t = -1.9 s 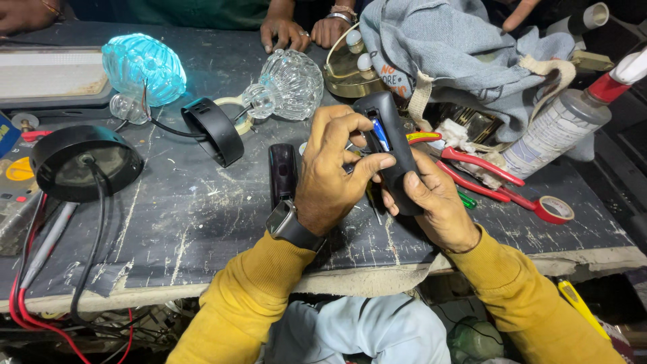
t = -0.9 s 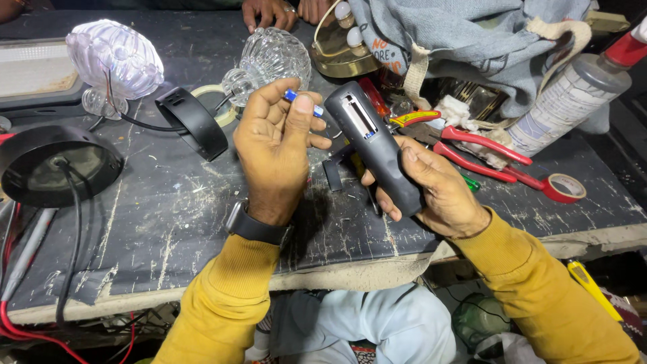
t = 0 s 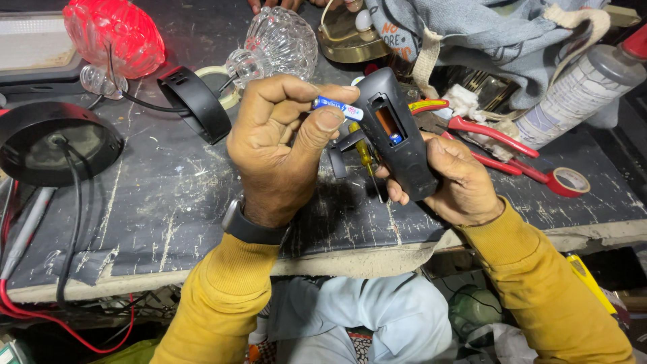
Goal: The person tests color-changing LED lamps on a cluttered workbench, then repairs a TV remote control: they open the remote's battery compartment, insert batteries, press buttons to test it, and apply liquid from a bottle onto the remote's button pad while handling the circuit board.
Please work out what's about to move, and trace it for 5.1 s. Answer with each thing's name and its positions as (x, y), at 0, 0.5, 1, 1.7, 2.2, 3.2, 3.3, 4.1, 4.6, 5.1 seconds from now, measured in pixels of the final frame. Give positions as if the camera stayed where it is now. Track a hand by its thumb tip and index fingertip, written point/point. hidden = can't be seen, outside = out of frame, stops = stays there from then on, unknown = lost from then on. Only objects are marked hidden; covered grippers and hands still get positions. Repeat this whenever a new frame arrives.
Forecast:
matte black remote control: (397, 134) (410, 88) (402, 93) (390, 99) (368, 96) stops
glossy dark maroon remote control: (273, 154) (273, 154) (273, 154) (273, 154) (273, 154) (280, 108) (284, 116) (272, 115) (278, 117) (284, 120)
blue AAA battery: (338, 108) (314, 136) (318, 149) (281, 124) (299, 107) (350, 72) (342, 83) (301, 144) (310, 158) (302, 178)
blue AAA battery: (396, 139) (357, 144) (324, 149) (287, 117) (313, 96) (365, 56) (356, 65) (328, 139) (326, 115) (326, 159)
left hand: (332, 111)/(308, 96) (285, 87)/(326, 104) (288, 93)/(342, 120) (275, 82)/(293, 73) (292, 83)/(309, 86) (303, 102)/(281, 91) (305, 100)/(285, 89) (277, 76)/(255, 74) (273, 81)/(253, 80) (279, 83)/(261, 78)
right hand: (440, 145)/(388, 145) (422, 129)/(422, 85) unknown

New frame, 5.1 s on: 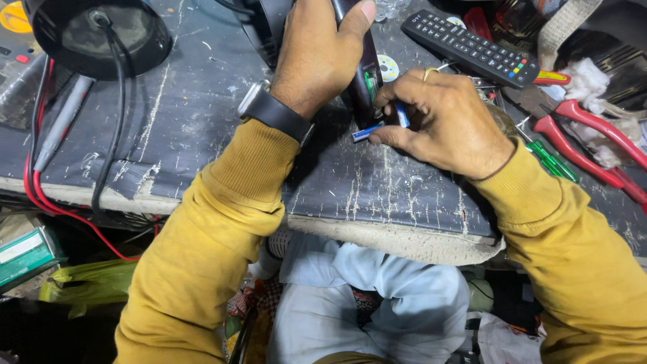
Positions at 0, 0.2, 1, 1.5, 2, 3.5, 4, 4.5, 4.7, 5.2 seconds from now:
glossy dark maroon remote control: (362, 56) (362, 55) (355, 46) (368, 74) (364, 78) (368, 87) (366, 88) (394, 58) (410, 62) (438, 43)
blue AAA battery: (367, 132) (359, 133) (378, 104) (381, 111) (378, 105) hidden hidden hidden hidden hidden
blue AAA battery: (402, 116) (404, 114) (409, 106) (441, 58) (429, 71) (387, 97) (378, 114) (376, 94) (390, 94) hidden
left hand: (366, 6)/outside (366, 6)/outside (367, 12)/outside (375, 30)/(357, 24) (374, 38)/(353, 32) (370, 49)/(333, 18) (375, 56)/(345, 6) (366, 40)/outside (381, 52)/(370, 1) (419, 26)/outside
right hand: (375, 144)/(384, 108) (369, 141)/(377, 116) (380, 120)/(380, 92) (403, 89)/(414, 51) (382, 118)/(422, 70) (400, 102)/(396, 85) (386, 131)/(405, 111) (375, 133)/(410, 93) (372, 124)/(410, 80) (402, 86)/(398, 50)

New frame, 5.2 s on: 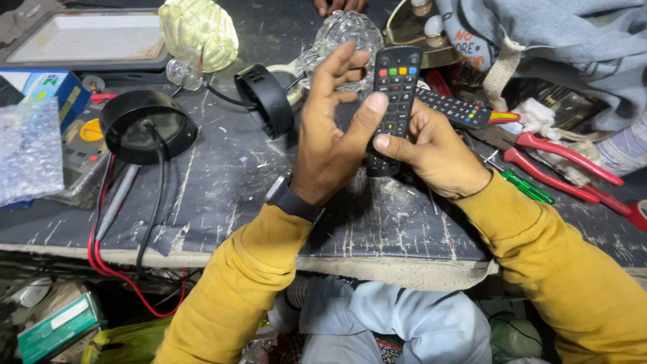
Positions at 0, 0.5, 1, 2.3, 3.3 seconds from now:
glossy dark maroon remote control: (392, 109) (373, 121) (376, 121) (384, 103) (345, 107)
left hand: (375, 100)/(352, 47) (370, 94)/(366, 59) (375, 99)/(373, 67) (387, 57)/(364, 16) (345, 53)/(341, 50)
right hand: (376, 141)/(370, 115) (377, 145)/(370, 125) (377, 142)/(369, 114) (373, 124)/(372, 104) (372, 156)/(373, 143)

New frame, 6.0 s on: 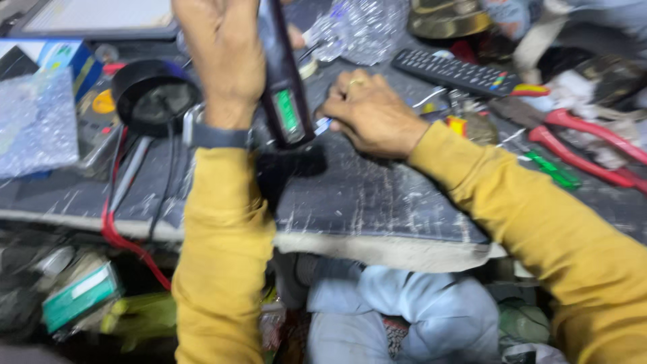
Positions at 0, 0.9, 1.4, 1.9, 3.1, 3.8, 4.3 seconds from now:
glossy dark maroon remote control: (280, 71) (332, 108) (330, 113) (331, 127) (332, 124) (339, 97) (344, 96)
blue AAA battery: (322, 125) (407, 34) (389, 52) (388, 54) hidden hidden (384, 124)
left hand: outside (367, 66)/(338, 37) (362, 54)/(346, 36) (349, 30)/(349, 34) (359, 34)/(348, 36) (343, 14)/(319, 9) (326, 3)/(327, 15)
right hand: (332, 130)/(324, 119) (434, 61)/(417, 12) (417, 71)/(396, 33) (413, 75)/(394, 38) (381, 130)/(382, 117) (371, 130)/(381, 114) (366, 132)/(377, 126)

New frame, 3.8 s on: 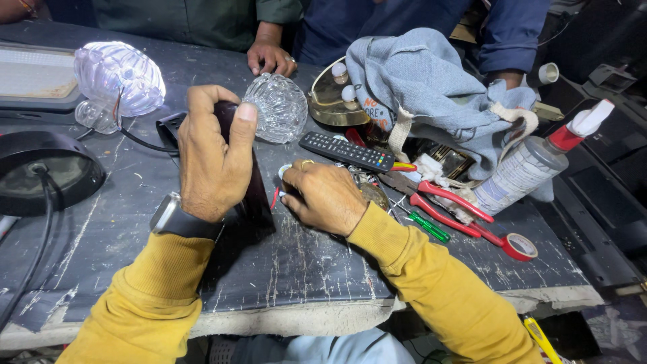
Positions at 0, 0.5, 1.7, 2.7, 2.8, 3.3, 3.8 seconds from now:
left hand: (251, 106)/(231, 100) (236, 97)/(237, 105) (251, 102)/(250, 91) (249, 104)/(250, 93) (252, 106)/(247, 93) stops
right hand: (284, 199)/(292, 185) (280, 202)/(289, 196) (282, 198)/(290, 189) (274, 192)/(285, 186) (279, 191)/(287, 185) (295, 189)/(286, 184) (295, 189)/(282, 187)

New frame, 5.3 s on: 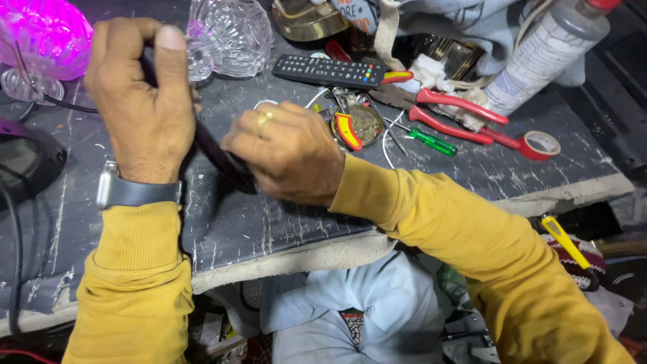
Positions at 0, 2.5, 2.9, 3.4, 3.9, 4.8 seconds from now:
glossy dark maroon remote control: (200, 136) (227, 137) (230, 141) (243, 137) (278, 174) (308, 181)
yellow-handled screwdriver: hidden (290, 112) (289, 101) (349, 97) (359, 196) (356, 189)
left hand: (163, 45)/(159, 55) (169, 39)/(208, 57) (212, 50)/(218, 67) (188, 58)/(192, 51) (272, 147)/(254, 129) (328, 203)/(287, 175)
right hand: (246, 157)/(227, 145) (330, 105)/(304, 104) (320, 113)/(306, 108) (349, 122)/(325, 104) (338, 200)/(329, 174) (385, 201)/(345, 180)

